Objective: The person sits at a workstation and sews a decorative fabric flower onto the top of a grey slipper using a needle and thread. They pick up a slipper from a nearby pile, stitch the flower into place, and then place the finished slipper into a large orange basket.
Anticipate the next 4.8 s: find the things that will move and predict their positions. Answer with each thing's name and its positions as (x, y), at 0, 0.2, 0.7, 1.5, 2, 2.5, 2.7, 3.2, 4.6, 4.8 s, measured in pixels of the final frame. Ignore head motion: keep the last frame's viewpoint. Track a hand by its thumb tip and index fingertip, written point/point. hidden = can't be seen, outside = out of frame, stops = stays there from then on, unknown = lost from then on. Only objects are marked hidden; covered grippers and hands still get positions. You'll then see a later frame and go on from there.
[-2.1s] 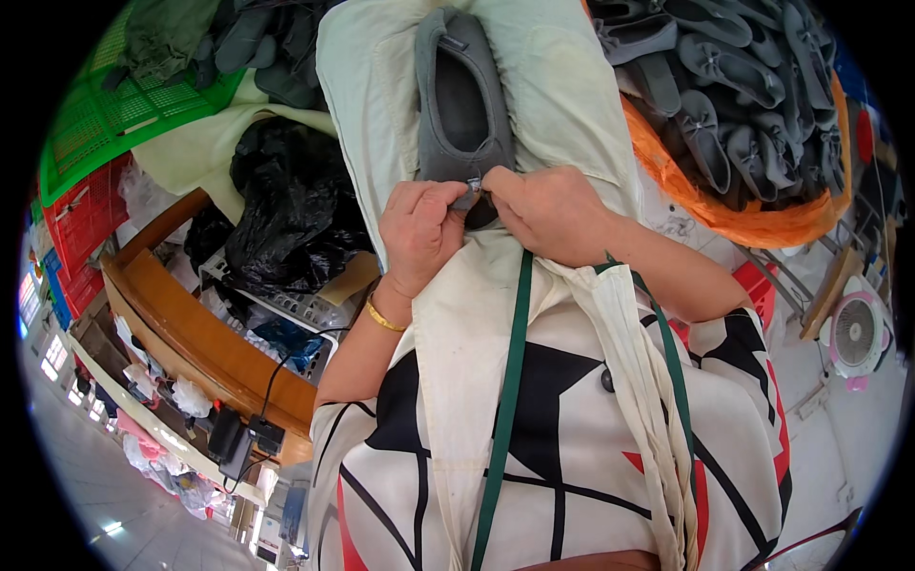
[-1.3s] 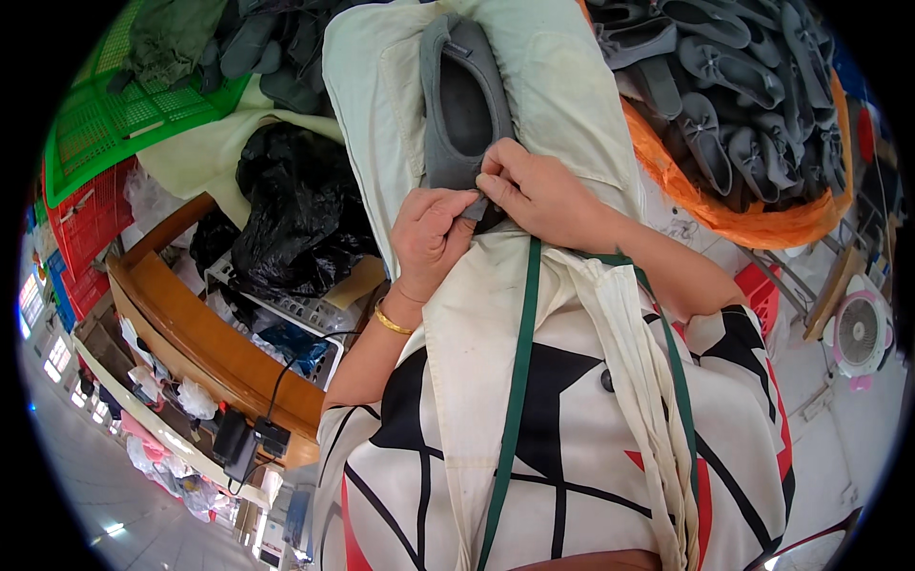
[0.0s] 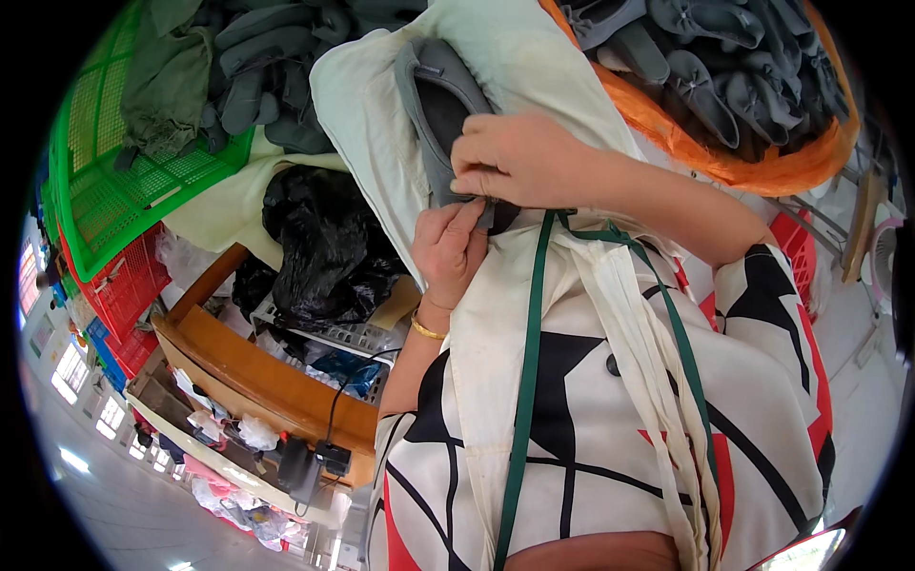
grey slipper: (452, 117) (448, 118) (448, 86) (492, 220) (463, 131) (398, 123) (342, 151) (370, 173) (398, 150) (394, 150)
grey fabric bow with pink centre: (485, 211) (483, 213) (488, 200) (489, 191) (489, 185) (422, 183) (310, 197) (332, 115) (376, 123) (373, 124)
left hand: (481, 220)/(482, 203) (478, 222)/(480, 204) (479, 215)/(477, 197) (477, 208)/(480, 191) (476, 214)/(442, 215) (380, 209)/(358, 204) (249, 191)/(252, 160) (323, 123)/(309, 118) (378, 138)/(362, 130) (377, 139)/(360, 132)
right hand: (463, 180)/(472, 167) (467, 187)/(481, 178) (409, 151)/(439, 161) (358, 71)/(369, 122) outside (685, 6)/(626, 125) outside/(683, 23) outside/(508, 1) (397, 121)/(382, 105) (397, 123)/(378, 107)

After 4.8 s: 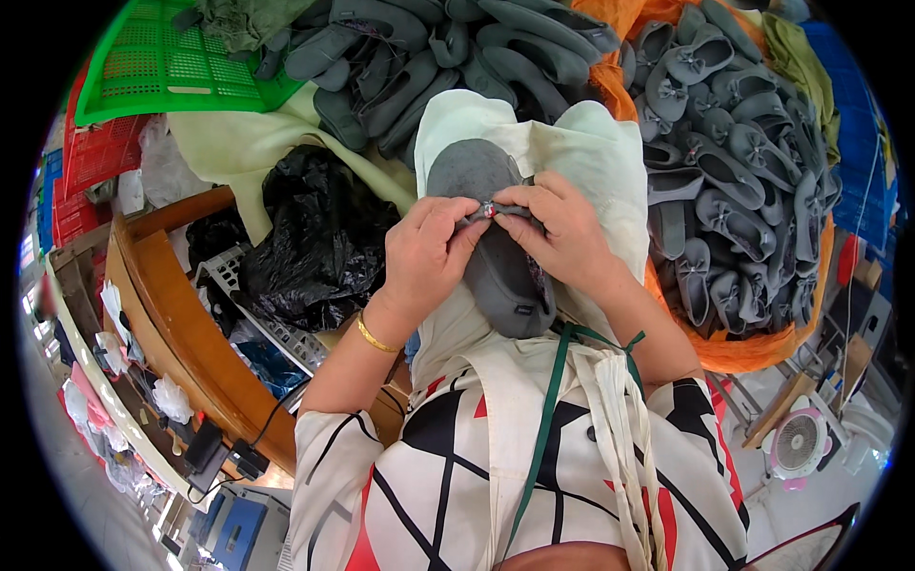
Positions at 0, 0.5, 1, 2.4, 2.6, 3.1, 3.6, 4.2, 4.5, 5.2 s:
grey fabric bow with pink centre: (489, 210) (492, 224) (489, 202) (480, 202) (499, 198) (469, 179) (462, 189) (460, 191) (462, 197) (462, 198)
sewing needle with thread: hidden hidden hidden (552, 247) hidden hidden hidden (503, 244) (487, 220) (485, 214)
left hand: (480, 222)/(475, 209) (487, 236)/(480, 227) (477, 197)/(475, 207) (460, 197)/(454, 191) (484, 211)/(483, 204) (486, 191)/(458, 184) (472, 191)/(461, 195) (470, 191)/(460, 193) (470, 196)/(463, 201) (470, 196)/(465, 204)
right hand: (508, 223)/(505, 202) (507, 229)/(508, 212) (525, 237)/(546, 234) (563, 266)/(547, 278) (482, 331)/(480, 332) (501, 393)/(477, 382) (581, 390)/(584, 383) (516, 275)/(512, 271) (505, 235)/(502, 233) (500, 224)/(500, 217)

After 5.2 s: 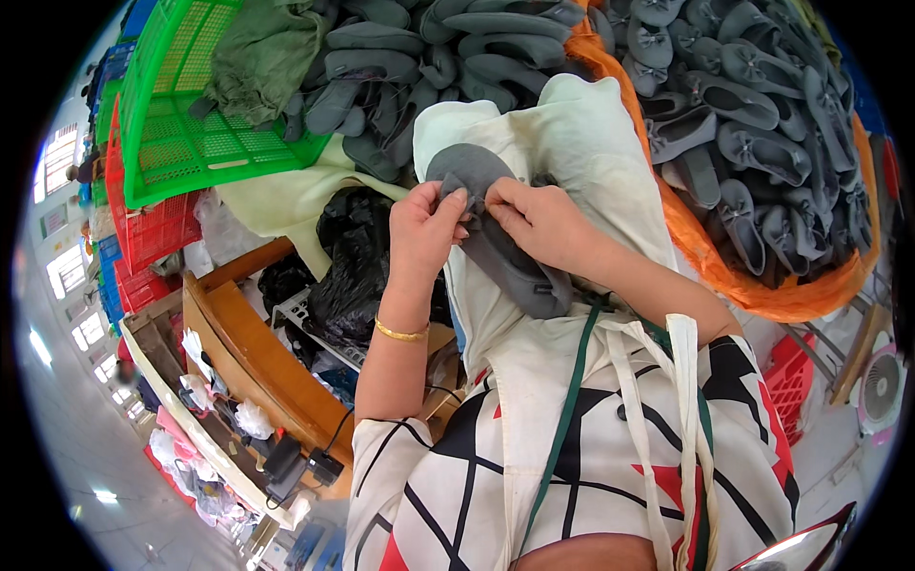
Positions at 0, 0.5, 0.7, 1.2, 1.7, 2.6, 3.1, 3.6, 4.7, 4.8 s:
grey fabric bow with pink centre: (457, 194) (457, 192) (458, 191) (457, 194) (456, 188) (471, 195) (466, 195) (470, 189) (467, 177) (476, 184)
sewing needle with thread: (482, 203) (476, 197) (476, 196) (472, 200) (458, 179) (660, 76) hidden hidden hidden hidden
left hand: (463, 190)/(464, 199) (459, 187)/(461, 197) (459, 188)/(461, 197) (454, 187)/(460, 194) (460, 184)/(467, 192) (470, 186)/(468, 198) (448, 205)/(450, 228) (479, 219)/(483, 201) (478, 197)/(463, 169) (476, 193)/(468, 170)
right hand: (497, 208)/(497, 202) (497, 205)/(496, 200) (494, 204)/(496, 203) (493, 205)/(491, 197) (470, 178)/(475, 173) (653, 79)/(654, 94) (515, 192)/(513, 178) (511, 208)/(511, 194) (489, 131)/(486, 159) (492, 147)/(491, 179)

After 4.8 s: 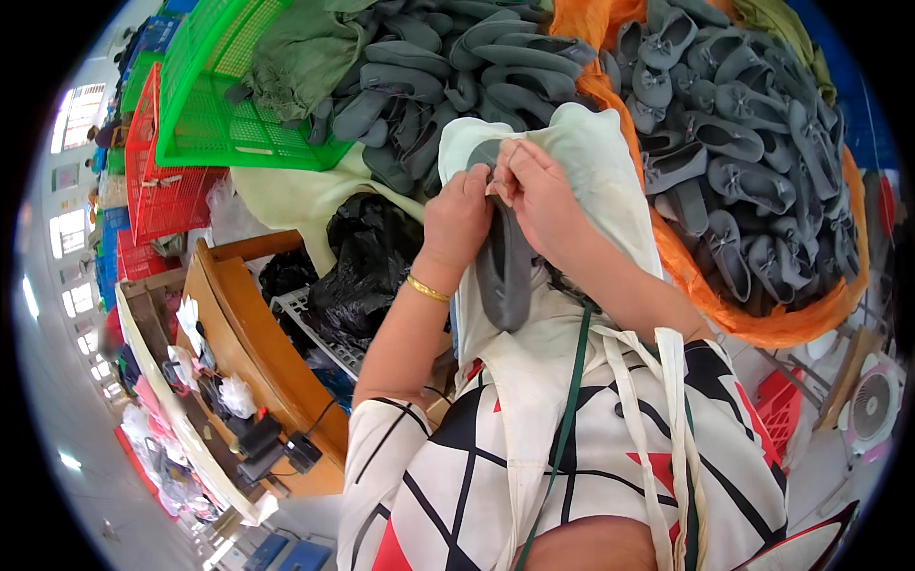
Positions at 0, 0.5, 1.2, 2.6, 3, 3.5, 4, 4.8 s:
grey slipper: (502, 240) (524, 303) (535, 302) (540, 297) stops
grey fabric bow with pink centre: (489, 187) (517, 212) (555, 249) (554, 251) (558, 251) (559, 252) (560, 254) hidden
sewing needle with thread: hidden hidden hidden (636, 244) hidden hidden hidden (637, 226)
left hand: (488, 194)/(485, 171) (542, 247)/(553, 235) (551, 262)/(540, 264) (555, 261)/(556, 246) (562, 258)/(560, 248) (579, 276)/(556, 280) (557, 267)/(552, 273) (559, 272)/(556, 275)
right hand: (509, 146)/(506, 170) (565, 242)/(557, 262) (593, 318)/(583, 312) (639, 247)/(635, 251) (645, 276)/(643, 275) (603, 427)/(594, 421) (582, 268)/(585, 266) (641, 225)/(636, 228)

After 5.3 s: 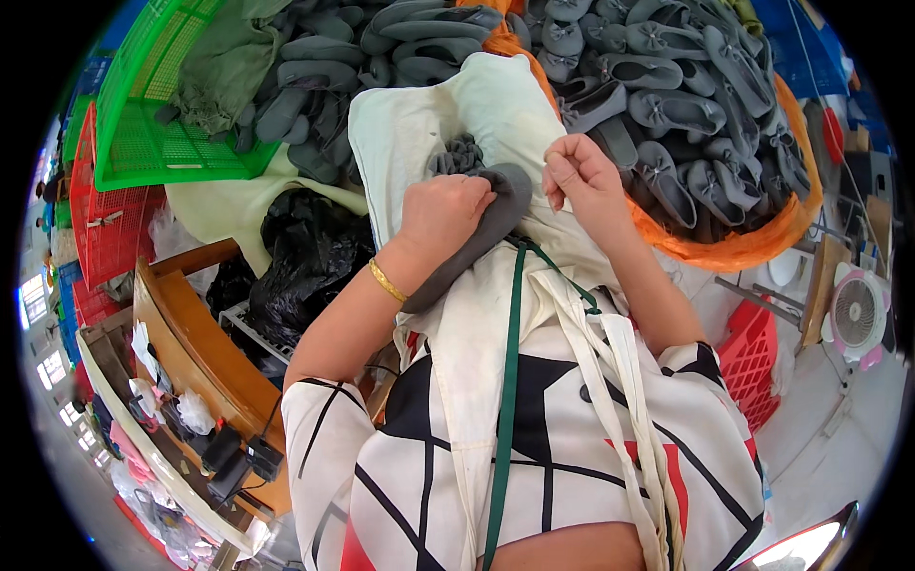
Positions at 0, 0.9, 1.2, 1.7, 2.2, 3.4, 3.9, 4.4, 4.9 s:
grey slipper: (473, 236) (483, 225) (480, 224) (479, 222) (474, 227) (482, 222) (487, 212) (495, 204) (495, 204)
sewing needle with thread: (548, 160) (530, 171) (525, 174) (530, 176) hidden (536, 186) (564, 174) (589, 164) (643, 134)
small metal thread snips: hidden (517, 242) (517, 242) (531, 245) (512, 192) (508, 241) stops
left hand: (489, 199)/(479, 199) (496, 186)/(491, 185) (493, 180)/(487, 179) (489, 173)/(490, 176) (490, 178)/(489, 185) (494, 200)/(492, 199) (493, 214)/(488, 213) (496, 217)/(492, 215) (500, 218)/(498, 215)
right hand: (551, 158)/(548, 161) (582, 138)/(581, 135) (541, 188)/(541, 182) (541, 257)/(550, 240) (512, 206)/(532, 196) (551, 203)/(552, 192) (600, 170)/(600, 167) (607, 153)/(601, 161) (653, 136)/(646, 130)

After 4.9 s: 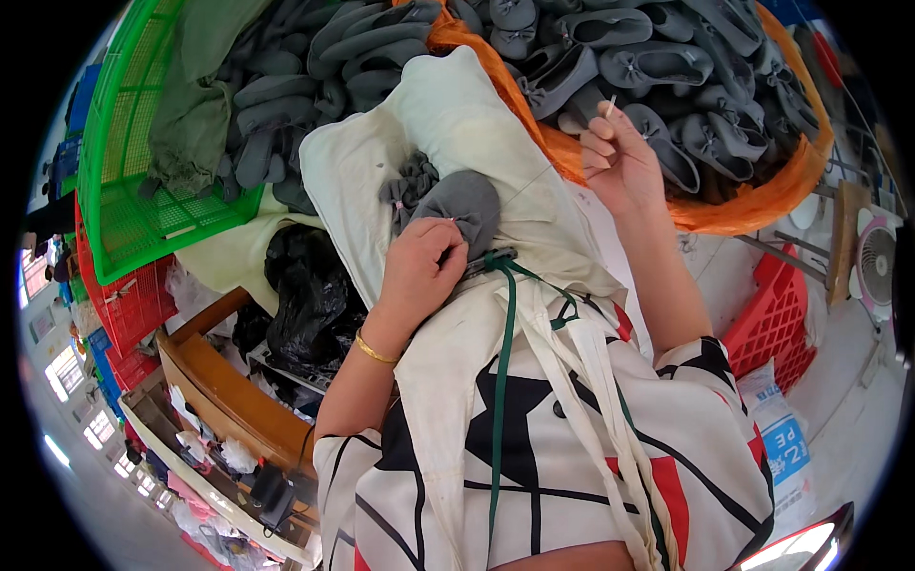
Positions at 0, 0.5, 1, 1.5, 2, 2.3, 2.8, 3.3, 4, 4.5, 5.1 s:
grey slipper: (452, 231) (441, 231) (379, 265) (362, 246) (357, 167) (369, 151) (466, 76) (710, 72) (687, 97) stops
grey fabric bow with pink centre: (450, 220) (441, 215) (374, 289) (332, 271) (319, 127) (357, 85) (480, 21) (752, 78) (725, 94) stops
grey fabric bow: hidden hidden hidden hidden hidden hidden hidden hidden (398, 192) (405, 207) (419, 233)
left hand: (461, 244)/(458, 242) (459, 237)/(459, 230) (410, 265)/(413, 239) (364, 273)/(372, 225) (481, 245)/(412, 168) (481, 243)/(445, 168) (514, 228)/(505, 161) (472, 222)/(466, 190) (399, 197)/(387, 192) (405, 215)/(395, 215) (421, 245)/(413, 228)
right hand: (617, 112)/(608, 107) (511, 170)/(506, 163) (437, 229)/(445, 199) (426, 193)/(420, 191) (428, 160)/(415, 194) (428, 150)/(423, 193) (486, 107)/(470, 124) (699, 83)/(681, 89) (523, 145)/(519, 154) (445, 195)/(451, 194) (426, 228)/(428, 219)

